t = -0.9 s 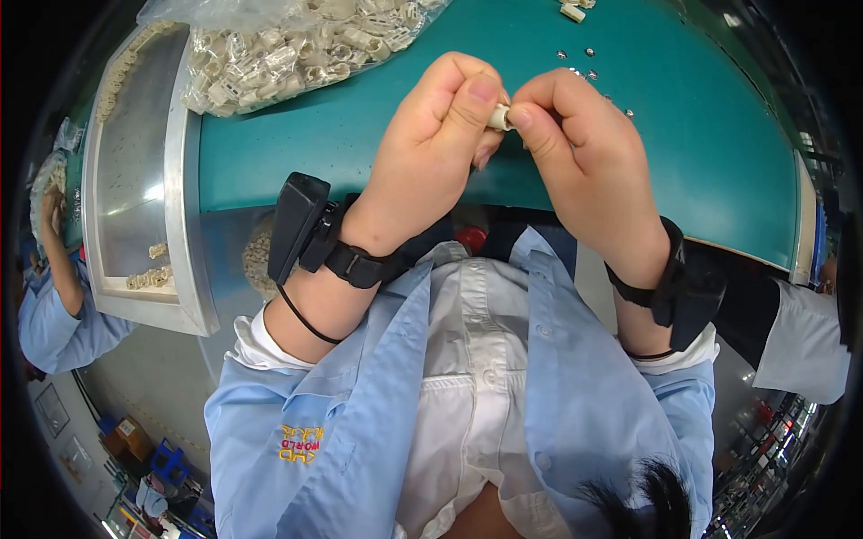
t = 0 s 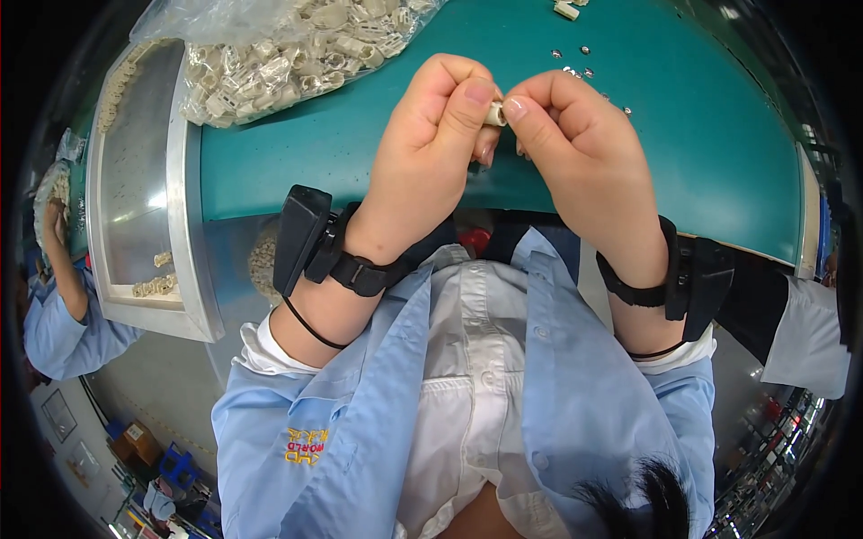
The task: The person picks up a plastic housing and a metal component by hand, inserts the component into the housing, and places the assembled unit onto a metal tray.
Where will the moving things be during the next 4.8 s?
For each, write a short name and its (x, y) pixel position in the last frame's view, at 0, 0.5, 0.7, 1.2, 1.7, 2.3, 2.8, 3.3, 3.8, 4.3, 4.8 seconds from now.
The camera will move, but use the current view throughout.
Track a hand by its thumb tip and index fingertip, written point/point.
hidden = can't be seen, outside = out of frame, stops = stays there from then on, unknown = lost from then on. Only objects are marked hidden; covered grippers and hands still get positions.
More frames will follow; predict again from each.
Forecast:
cream plastic housing: (495, 115) (492, 116) (491, 108) (484, 127) (490, 140) (231, 214) (174, 246) hidden hidden hidden hidden
cream plastic housing: (566, 9) (566, 9) (566, 9) (566, 9) (566, 9) (566, 9) (566, 9) (566, 9) (566, 9) (524, 36) (477, 83)
left hand: (480, 81)/(494, 100) (479, 95)/(483, 101) (484, 103)/(482, 94) (500, 152)/(475, 97) (498, 170)/(497, 103) (283, 238)/(264, 198) (160, 253)/(154, 244) (147, 229)/(139, 205) (493, 112)/(494, 100) (483, 91)/(483, 70) (491, 110)/(498, 72)
right hand: (509, 104)/(504, 117) (506, 101)/(490, 121) (505, 101)/(492, 107) (512, 117)/(507, 112) (582, 128)/(577, 125) (614, 150)/(607, 142) (607, 141)/(601, 138) (621, 138)/(615, 128) (590, 34)/(592, 17) (534, 48)/(531, 43) (538, 98)/(523, 87)

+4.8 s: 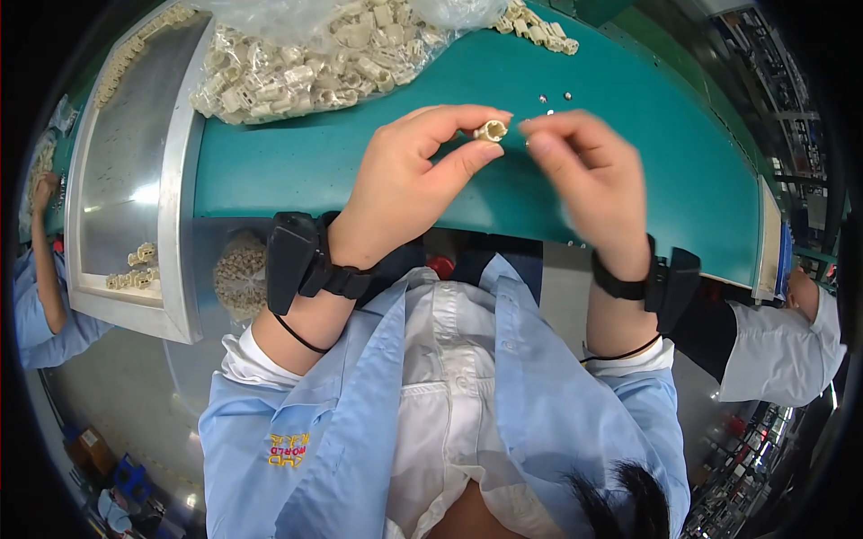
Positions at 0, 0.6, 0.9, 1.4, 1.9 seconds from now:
cream plastic housing: (492, 131) (508, 160) (504, 161) (506, 168) (509, 167)
left hand: (498, 154)/(508, 122) (507, 174)/(505, 152) (499, 176)/(505, 152) (501, 181)/(506, 158) (507, 183)/(508, 159)
right hand: (535, 147)/(522, 134) (568, 149)/(576, 143) (579, 145)/(581, 140) (562, 148)/(567, 142) (578, 145)/(582, 142)

